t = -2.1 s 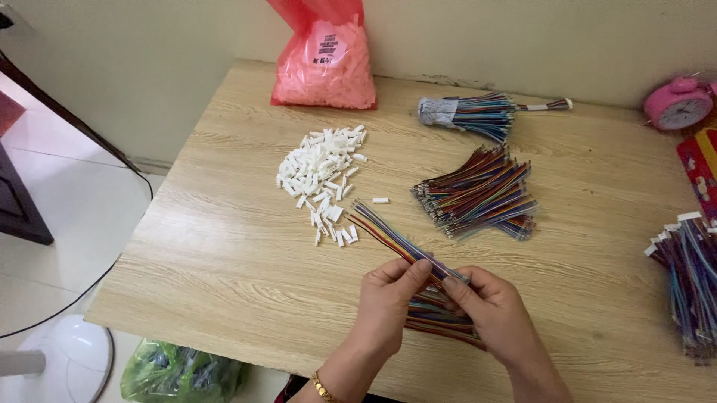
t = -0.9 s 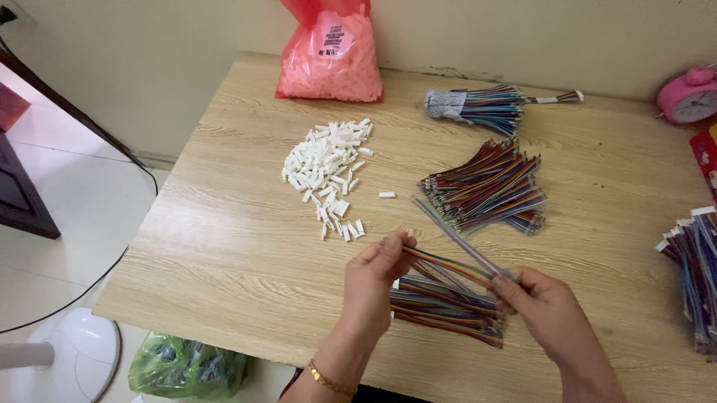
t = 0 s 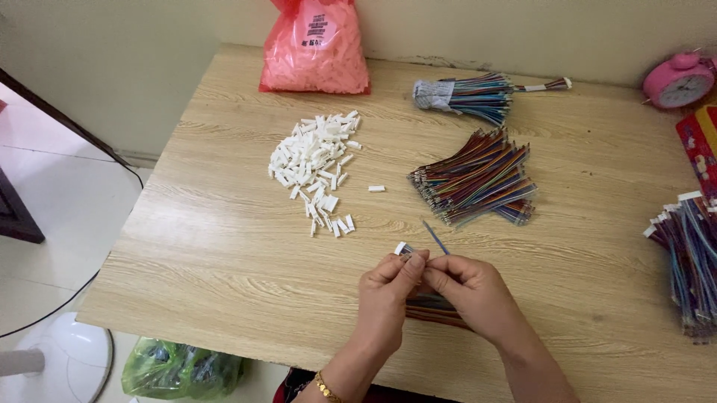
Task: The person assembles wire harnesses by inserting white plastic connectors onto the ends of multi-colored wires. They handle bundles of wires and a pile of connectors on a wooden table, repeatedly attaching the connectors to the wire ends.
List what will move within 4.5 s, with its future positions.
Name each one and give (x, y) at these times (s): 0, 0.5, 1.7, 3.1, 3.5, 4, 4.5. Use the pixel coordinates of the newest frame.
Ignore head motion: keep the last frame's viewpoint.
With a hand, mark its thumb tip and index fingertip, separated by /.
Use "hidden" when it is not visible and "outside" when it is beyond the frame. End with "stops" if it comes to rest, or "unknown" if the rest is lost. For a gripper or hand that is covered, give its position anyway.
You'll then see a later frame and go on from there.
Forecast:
small bunch of multi-colored wires: (431, 272) (440, 272) (437, 270) (460, 272) (483, 251) (473, 253) (459, 279)
wide white plastic connector: (376, 188) (376, 188) (376, 188) (376, 188) (380, 184) (382, 218) (386, 260)
left hand: (417, 259)/(428, 258) (411, 260)/(423, 258) (411, 262)/(421, 269) (393, 249)/(399, 255) (377, 187)/(379, 172) (385, 194)/(382, 189) (376, 259)/(380, 253)
right hand: (428, 273)/(421, 274) (433, 275)/(432, 281) (433, 273)/(427, 275) (411, 257)/(416, 263) (443, 232)/(444, 243) (434, 236)/(431, 246) (417, 266)/(417, 278)

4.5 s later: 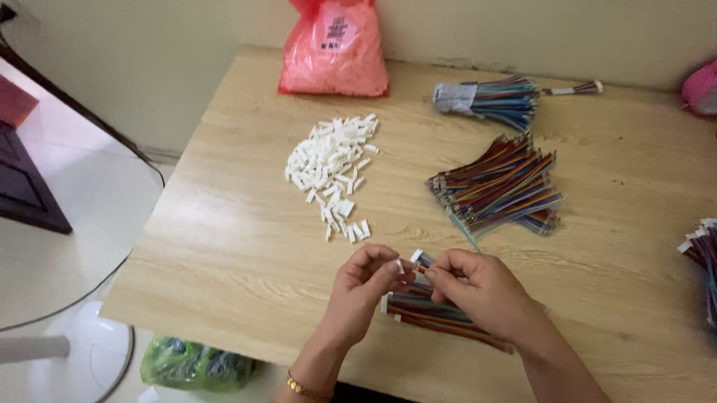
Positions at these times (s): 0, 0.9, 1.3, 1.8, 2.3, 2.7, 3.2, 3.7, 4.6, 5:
small bunch of multi-colored wires: (476, 289) (473, 295) (474, 296) (477, 297) (478, 298) (481, 298) (489, 298) (491, 296) stops
wide white plastic connector: (400, 266) (403, 275) (403, 277) (404, 278) (406, 278) (411, 276) (416, 278) (417, 276) (424, 279) (426, 278)
left hand: (391, 264)/(394, 258) (398, 277)/(407, 260) (399, 280)/(408, 262) (400, 280)/(410, 265) (401, 282)/(410, 264) (406, 280)/(415, 263) (410, 282)/(419, 265) (412, 281)/(421, 263) (418, 288)/(425, 270) (419, 284)/(427, 268)
right hand: (433, 273)/(432, 285) (423, 291)/(436, 301) (428, 292)/(444, 301) (429, 294)/(445, 298) (427, 291)/(438, 294) (427, 289)/(436, 294) (434, 296)/(445, 296) (434, 293)/(447, 296) (437, 293)/(451, 294) (441, 293)/(440, 297)

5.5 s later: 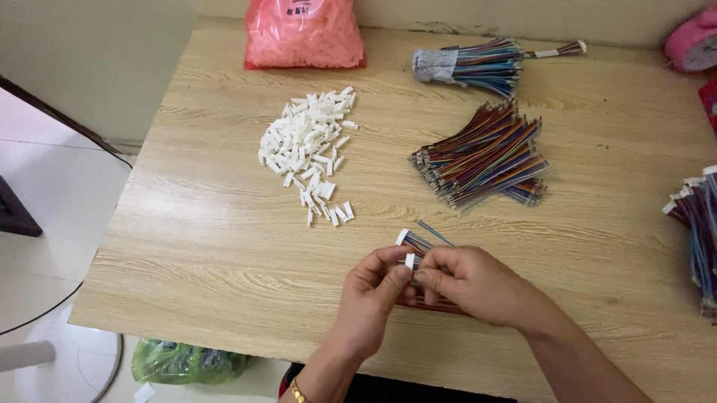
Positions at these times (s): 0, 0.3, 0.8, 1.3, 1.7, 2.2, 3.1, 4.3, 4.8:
small bunch of multi-colored wires: (476, 280) (464, 281) (453, 273) (454, 273) (464, 275) (467, 275) (474, 271) (458, 276) (457, 278)
wide white plastic connector: (410, 263) (406, 260) (398, 255) (393, 254) (398, 255) (403, 262) (408, 267) (396, 267) (402, 264)
left hand: (405, 268)/(410, 253) (402, 266)/(409, 250) (394, 260)/(401, 245) (390, 258)/(396, 243) (395, 259)/(401, 244) (400, 270)/(403, 251) (406, 277)/(411, 261) (390, 269)/(398, 256) (398, 270)/(406, 256)
right hand: (419, 276)/(425, 288) (419, 280)/(425, 287) (419, 270)/(422, 248) (419, 272)/(425, 262) (420, 276)/(431, 267) (425, 287)/(436, 276) (422, 282)/(432, 287) (409, 288)/(414, 285) (413, 286)/(418, 285)

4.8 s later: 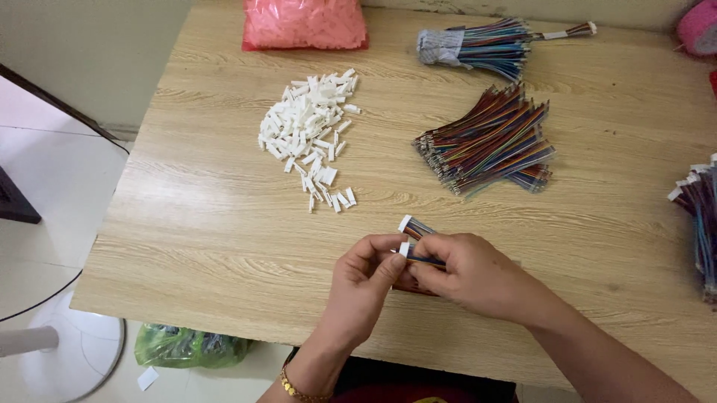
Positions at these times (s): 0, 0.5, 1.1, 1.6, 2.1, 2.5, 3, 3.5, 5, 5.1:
small bunch of multi-colored wires: (459, 264) (464, 257) (458, 268) (455, 266) (454, 267) (462, 266) (437, 242) (427, 230) (431, 238) (431, 240)
wide white plastic connector: (403, 251) (393, 246) (401, 246) (399, 241) (399, 239) (403, 246) (365, 234) hidden hidden hidden
left hand: (400, 257)/(408, 242) (390, 248)/(397, 236) (399, 254)/(404, 240) (394, 246)/(402, 233) (395, 247)/(403, 233) (397, 252)/(404, 240) (365, 242)/(368, 226) (334, 224)/(340, 210) (375, 216)/(381, 224) (382, 215)/(387, 227)
right hand: (414, 272)/(420, 271) (422, 257)/(427, 247) (412, 268)/(420, 265) (407, 270)/(420, 270) (412, 258)/(420, 268) (408, 262)/(408, 257) (439, 237)/(437, 223) (473, 228)/(460, 236) (468, 238)/(472, 232) (456, 229)/(462, 195)

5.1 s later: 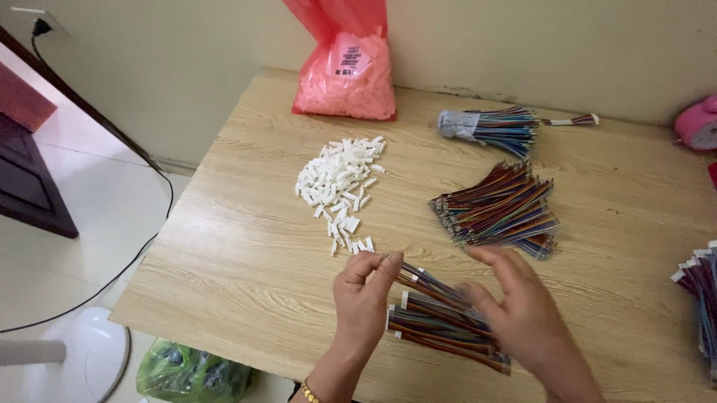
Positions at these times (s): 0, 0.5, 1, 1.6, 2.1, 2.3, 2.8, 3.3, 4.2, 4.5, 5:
small bunch of multi-colored wires: (439, 288) (429, 288) (439, 296) (450, 307) (457, 311) (456, 311) (456, 310) (455, 312) (450, 320) (452, 317) (455, 315)
wide white plastic connector: hidden (382, 261) (403, 300) (401, 306) (403, 304) (403, 304) (405, 302) (405, 302) hidden hidden hidden
left hand: (398, 260)/(400, 271) (407, 274)/(409, 276) (390, 263)/(410, 269) (408, 278)/(414, 279) (408, 280)/(413, 280) (407, 281)/(414, 284) (404, 275)/(409, 284) (388, 294)/(390, 276) (394, 287)/(407, 295) (396, 285)/(406, 295) (403, 290)/(414, 288)
right hand: (462, 280)/(469, 251) (418, 283)/(411, 280) (427, 286)/(430, 291) (426, 289)/(431, 295) (429, 294)/(438, 294) (431, 290)/(434, 296) (420, 286)/(426, 284) (433, 282)/(432, 290) (426, 300)/(433, 308) (425, 298)/(431, 306) (429, 295)/(436, 300)

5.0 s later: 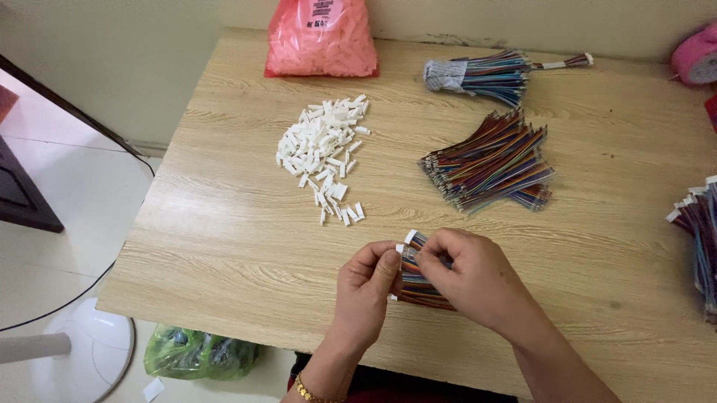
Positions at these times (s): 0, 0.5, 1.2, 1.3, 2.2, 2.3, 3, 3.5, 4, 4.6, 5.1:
small bunch of multi-colored wires: (450, 275) (454, 276) (469, 277) (470, 278) (474, 276) (475, 278) (472, 281) (469, 283) (469, 280) (465, 279) (460, 275)
small white plastic connector: (400, 249) (401, 248) (405, 248) (406, 249) (407, 251) (409, 254) (409, 256) (408, 260) (409, 265) (406, 269) hidden
left hand: (395, 254)/(406, 251) (393, 249)/(409, 250) (403, 251)/(415, 249) (403, 253)/(415, 249) (406, 254)/(416, 250) (404, 257)/(416, 255) (407, 258)/(417, 260) (407, 264)/(413, 267) (407, 266)/(411, 274) (401, 267)/(409, 275) (405, 269)/(407, 270)
right hand: (422, 257)/(430, 262) (423, 257)/(431, 265) (422, 261)/(433, 260) (426, 260)/(435, 261) (425, 266)/(435, 265) (426, 266)/(436, 268) (425, 265)/(433, 268) (422, 271)/(431, 279) (427, 277)/(435, 279) (422, 277)/(429, 286) (478, 209)/(477, 214)

